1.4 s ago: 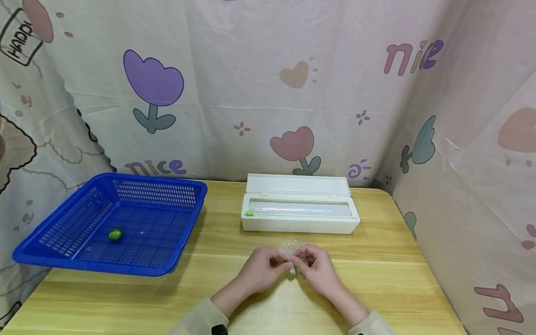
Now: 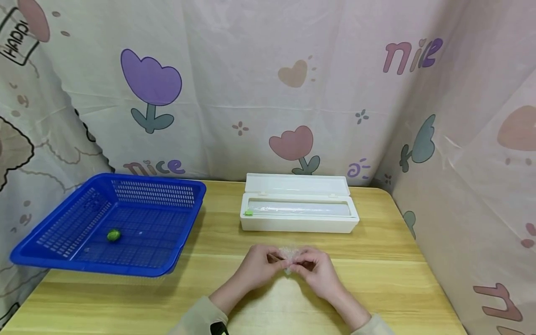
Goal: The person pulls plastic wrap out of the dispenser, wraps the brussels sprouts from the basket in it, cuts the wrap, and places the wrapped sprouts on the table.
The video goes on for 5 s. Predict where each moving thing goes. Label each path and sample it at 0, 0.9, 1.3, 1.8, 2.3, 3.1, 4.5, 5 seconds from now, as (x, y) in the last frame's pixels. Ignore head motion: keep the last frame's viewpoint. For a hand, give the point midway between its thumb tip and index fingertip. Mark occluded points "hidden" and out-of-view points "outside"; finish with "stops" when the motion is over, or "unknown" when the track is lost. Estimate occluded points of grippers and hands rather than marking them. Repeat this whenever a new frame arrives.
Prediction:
plastic-wrapped brussels sprout: (288, 265) (290, 272) (289, 273) (290, 271) (289, 271) (289, 273) (289, 280) (292, 284)
left hand: (285, 267) (286, 282) (283, 281) (285, 274) (284, 276) (285, 277) (287, 279) (286, 286)
right hand: (283, 270) (285, 279) (284, 281) (284, 277) (283, 277) (281, 281) (283, 285) (282, 296)

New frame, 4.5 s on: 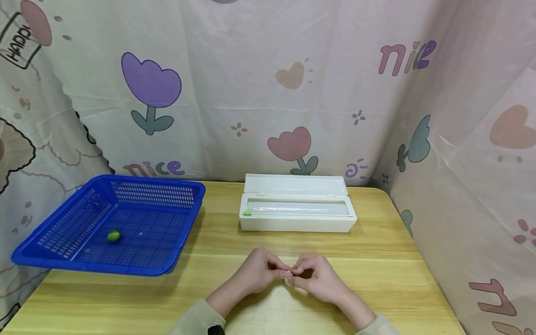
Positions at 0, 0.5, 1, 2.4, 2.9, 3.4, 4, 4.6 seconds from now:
plastic-wrapped brussels sprout: (288, 278) (290, 283) (291, 286) (333, 255) (372, 242) (389, 242) stops
left hand: (286, 278) (284, 284) (286, 290) (288, 270) (281, 269) (280, 270) (278, 269) (276, 266)
right hand: (282, 283) (281, 294) (285, 292) (328, 261) (369, 245) (393, 243) stops

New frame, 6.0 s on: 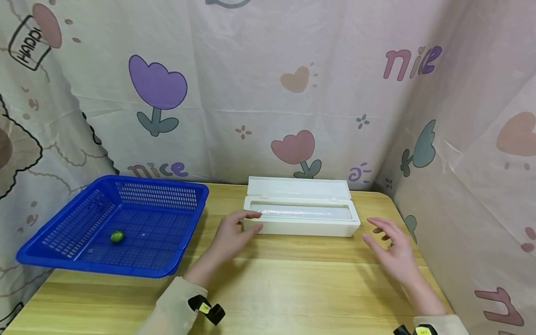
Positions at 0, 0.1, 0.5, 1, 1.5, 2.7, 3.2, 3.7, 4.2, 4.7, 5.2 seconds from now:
left hand: (256, 222) (256, 219) (259, 213) (257, 211) (258, 210) (260, 213) (255, 211) (259, 214) (258, 209) (276, 213) (270, 210)
right hand: (363, 231) (359, 229) (344, 221) (337, 216) (335, 215) (339, 203) stops

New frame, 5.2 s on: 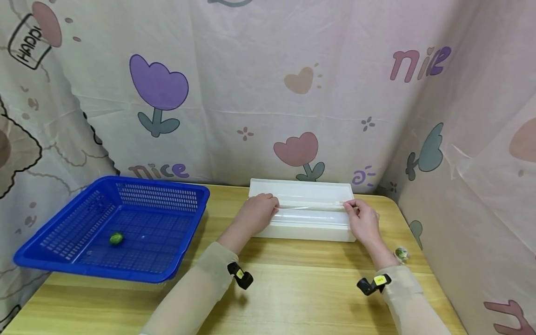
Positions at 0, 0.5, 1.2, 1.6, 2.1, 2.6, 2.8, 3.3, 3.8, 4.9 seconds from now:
clear plastic wrap sheet: (310, 211) (308, 211) (303, 209) (303, 209) (303, 208) (304, 208) (304, 207) (305, 205) (307, 203) (309, 194)
left hand: (271, 213) (263, 208) (253, 207) (256, 205) (256, 207) (255, 203) (255, 201) (254, 196) (254, 188) (254, 172)
right hand: (343, 206) (343, 206) (343, 208) (342, 208) (343, 208) (344, 207) (346, 207) (349, 203) (355, 197) (364, 183)

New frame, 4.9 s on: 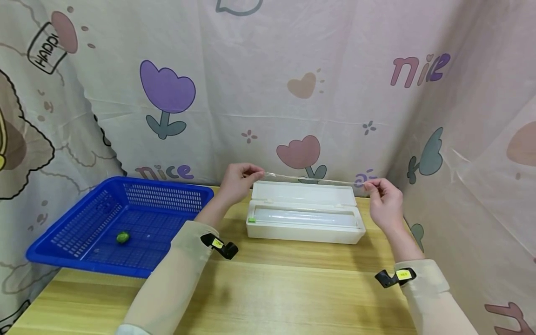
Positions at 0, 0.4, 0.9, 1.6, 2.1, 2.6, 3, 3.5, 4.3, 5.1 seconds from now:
clear plastic wrap sheet: (311, 195) (313, 193) (313, 190) (315, 184) (316, 181) (316, 178) (317, 182) (318, 195) (318, 233) (313, 261)
left hand: (258, 173) (258, 169) (257, 163) (259, 153) (259, 147) (259, 143) (258, 152) (255, 178) (249, 244) (247, 285)
right hand: (365, 185) (368, 181) (372, 175) (378, 165) (382, 158) (386, 154) (391, 161) (396, 180) (399, 232) (381, 292)

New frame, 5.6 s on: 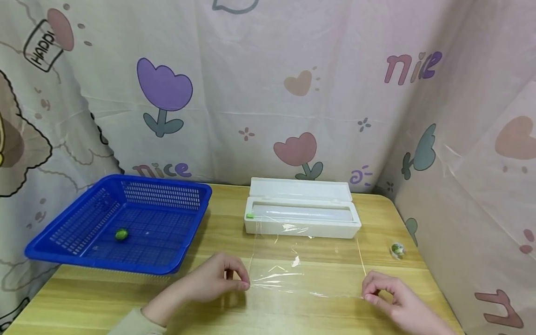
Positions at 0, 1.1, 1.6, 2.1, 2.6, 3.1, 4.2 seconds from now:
left hand: (242, 290) (242, 302) (244, 305) (245, 300) (245, 294) (244, 297) (242, 299)
right hand: (364, 304) (351, 311) (348, 312) (349, 310) (348, 310) (348, 309) (346, 305)

